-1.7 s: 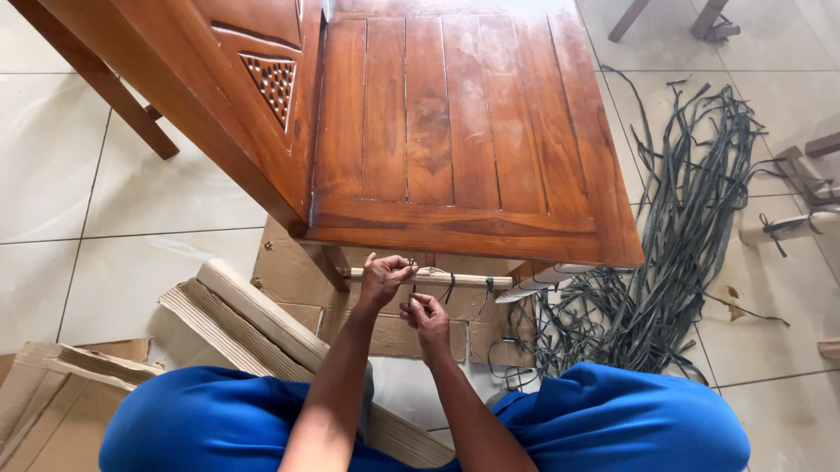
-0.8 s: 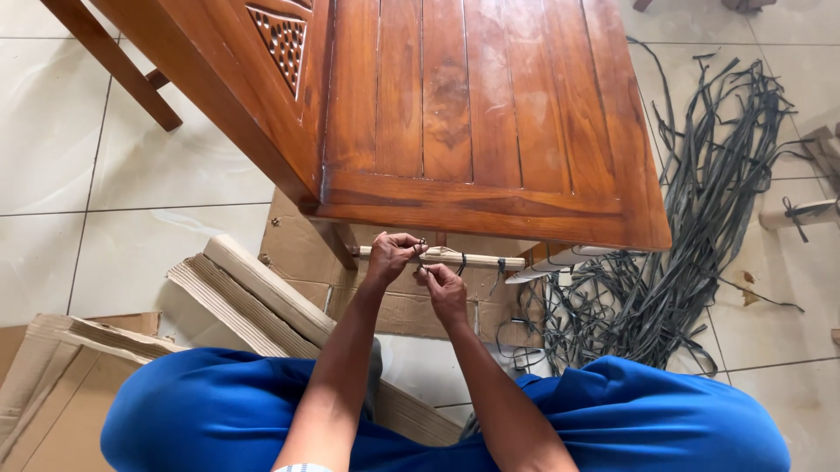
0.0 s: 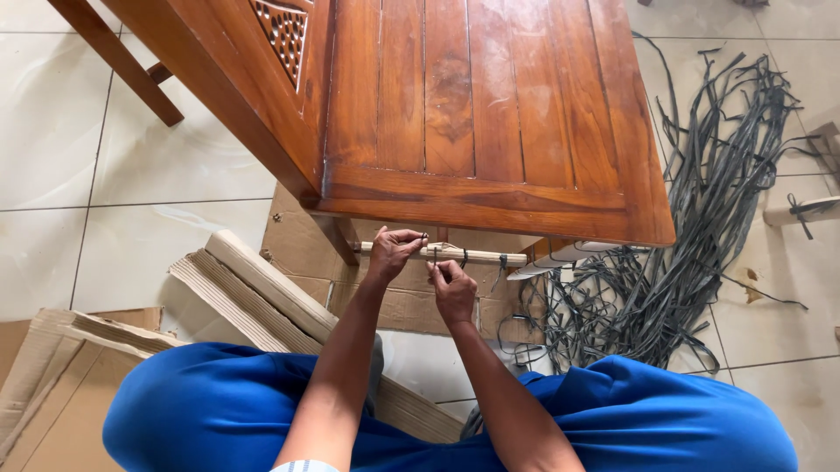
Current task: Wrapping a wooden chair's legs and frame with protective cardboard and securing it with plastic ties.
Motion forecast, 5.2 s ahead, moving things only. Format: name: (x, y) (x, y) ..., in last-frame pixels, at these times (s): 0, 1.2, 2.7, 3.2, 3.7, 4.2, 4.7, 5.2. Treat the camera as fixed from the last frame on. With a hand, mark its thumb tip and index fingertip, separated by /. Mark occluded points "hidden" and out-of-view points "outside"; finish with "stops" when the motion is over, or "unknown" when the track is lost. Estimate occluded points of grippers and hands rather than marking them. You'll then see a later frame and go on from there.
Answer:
dark plastic tie: (433, 254) (429, 250) (426, 266) (429, 268) (454, 284) (438, 295) (421, 299) (426, 286)
left hand: (423, 240)/(425, 235) (425, 253)/(428, 246) (425, 250)/(427, 244) (424, 250)/(425, 244) (458, 279)/(456, 271) (439, 282)/(436, 279) (422, 277)/(423, 268) (419, 255)/(418, 255)
right hand: (433, 267)/(431, 269) (424, 261)/(424, 264) (427, 283)/(432, 286) (443, 268)/(448, 265) (476, 270)/(467, 258) (443, 294)/(442, 299) (427, 310)/(427, 316) (428, 280)/(429, 283)

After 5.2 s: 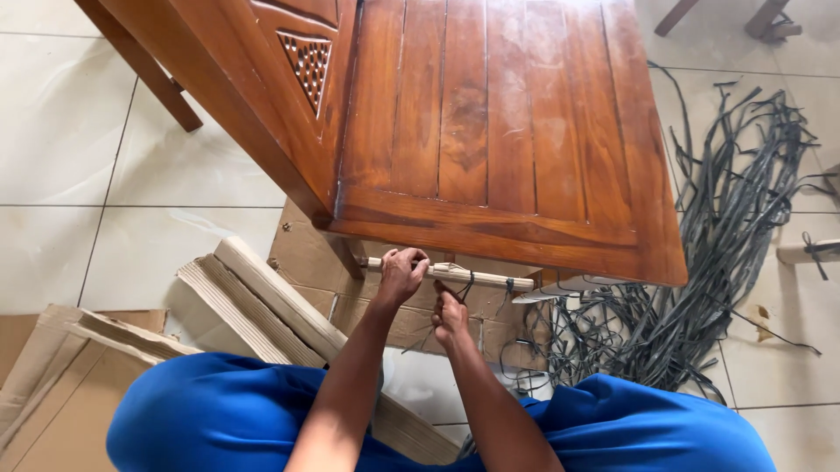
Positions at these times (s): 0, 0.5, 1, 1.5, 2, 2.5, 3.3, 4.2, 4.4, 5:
dark plastic tie: (434, 291) (423, 293) (423, 285) (427, 276) (426, 282) (426, 282) (427, 278) (432, 265) (434, 267) (440, 264)
left hand: (429, 261)/(427, 261) (423, 255)/(416, 252) (426, 251)/(414, 247) (430, 248)/(428, 251) (432, 261)/(429, 258) (428, 262)/(429, 260) (428, 258)/(426, 252) (433, 252)/(432, 245) stops
right hand: (436, 286)/(437, 288) (428, 276)/(434, 283) (426, 278)/(428, 277) (429, 290)/(430, 285) (436, 287)/(428, 284) (428, 292)/(428, 289) (430, 292)/(433, 292) (435, 269)/(433, 266) (438, 270)/(436, 265) (440, 267)/(446, 265)

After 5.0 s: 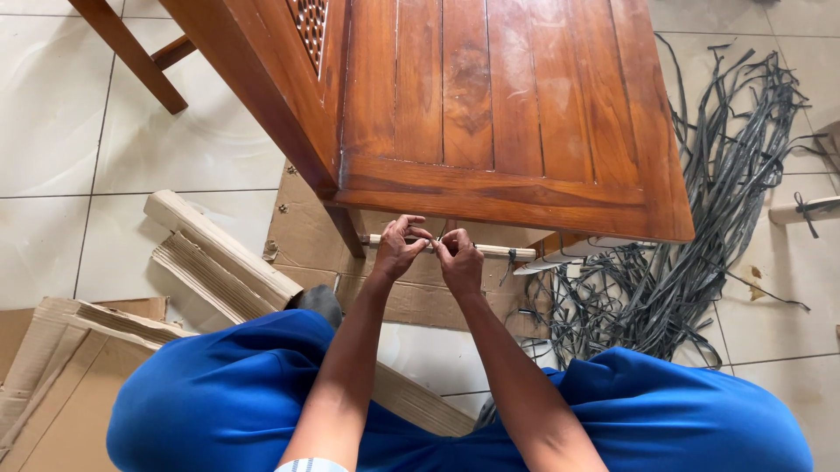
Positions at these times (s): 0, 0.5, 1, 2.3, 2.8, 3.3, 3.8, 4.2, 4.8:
left hand: (425, 243)/(424, 222) (426, 246)/(425, 225) (425, 245)/(425, 226) (421, 222)/(425, 227) (431, 235)/(431, 232) (430, 236)/(431, 232) (429, 229)/(425, 231) stops
right hand: (436, 244)/(442, 242) (435, 243)/(435, 243) (435, 241)/(439, 235) (432, 241)/(430, 237) (435, 240)/(434, 235) (433, 242)/(432, 237) (431, 253)/(435, 252) (432, 261)/(431, 260) (431, 266)/(429, 265)

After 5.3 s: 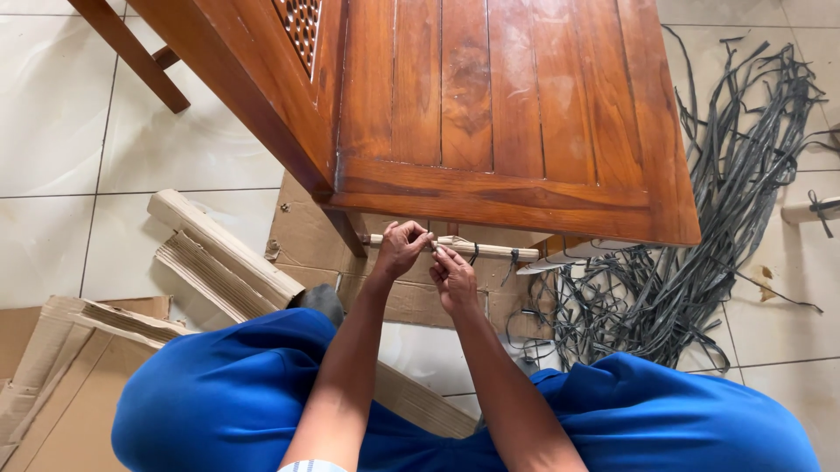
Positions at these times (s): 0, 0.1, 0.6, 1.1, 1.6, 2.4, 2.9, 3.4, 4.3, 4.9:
left hand: (432, 235)/(429, 237) (433, 236)/(429, 238) (433, 237)/(432, 236) (431, 251)/(434, 241) stops

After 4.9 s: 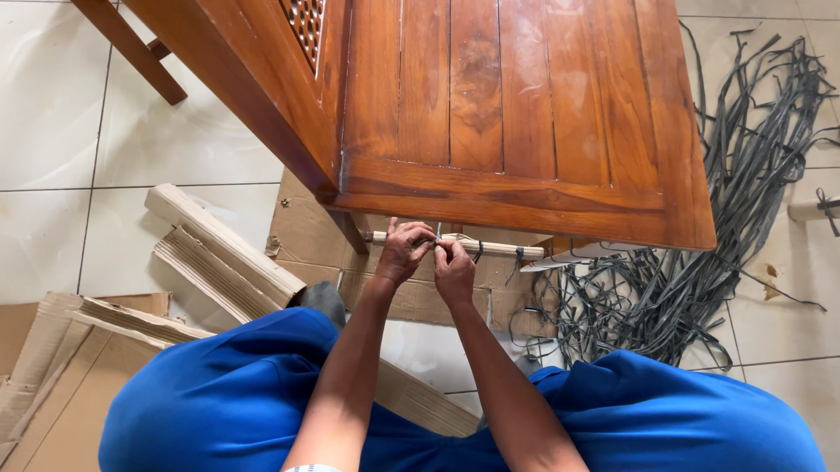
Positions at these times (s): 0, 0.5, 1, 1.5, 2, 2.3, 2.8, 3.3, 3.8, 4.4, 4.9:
dark plastic tie: (437, 237) (437, 238) (436, 239) (435, 238) (435, 240) (434, 239) (433, 242) (431, 244) (415, 235) (395, 247) (395, 247)
left hand: (431, 244)/(434, 241) (432, 243)/(433, 241) (432, 246)/(434, 243) (431, 245)/(432, 242) (430, 246)/(431, 244) (429, 244)/(431, 243) (427, 238)/(428, 238) (426, 235)/(427, 235) (430, 237)/(424, 224) (490, 291)/(484, 289) (483, 313)/(479, 310)
right hand: (437, 248)/(437, 244) (438, 246)/(435, 242) (436, 247)/(433, 243) (435, 246)/(433, 242) (436, 248)/(435, 241) (436, 248)/(434, 241) (434, 251)/(435, 243) (435, 254)/(441, 251) (436, 280)/(442, 273) (477, 298)/(473, 294) (496, 309)/(500, 306)

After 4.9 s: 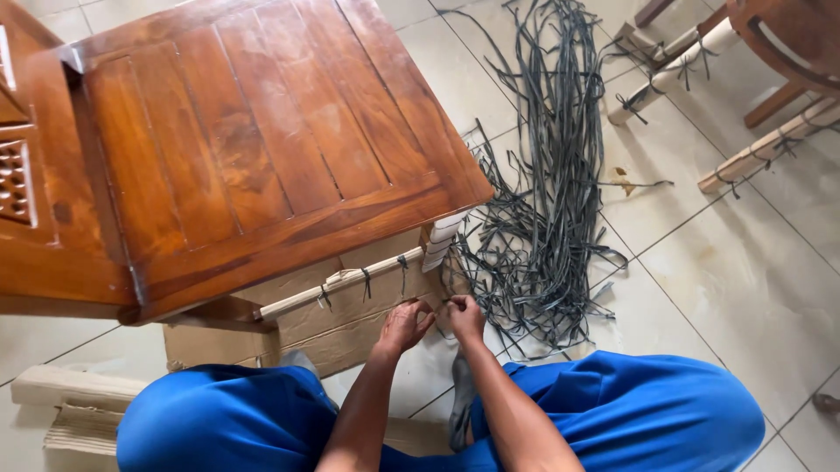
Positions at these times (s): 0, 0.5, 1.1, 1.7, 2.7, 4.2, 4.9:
dark plastic tie: hidden hidden (473, 251) (496, 258) (353, 352) (434, 268) (372, 317)
left hand: (433, 316)/(430, 314) (432, 320)/(431, 319) (433, 316)/(430, 312) (439, 317)/(435, 317) (337, 365)/(339, 365) (381, 318)/(381, 322) (373, 315)/(372, 316)
right hand: (449, 305)/(451, 300) (474, 294)/(479, 284) (476, 263)/(479, 252) (490, 262)/(500, 251) (363, 361)/(362, 355) (443, 274)/(435, 264) (372, 323)/(368, 320)

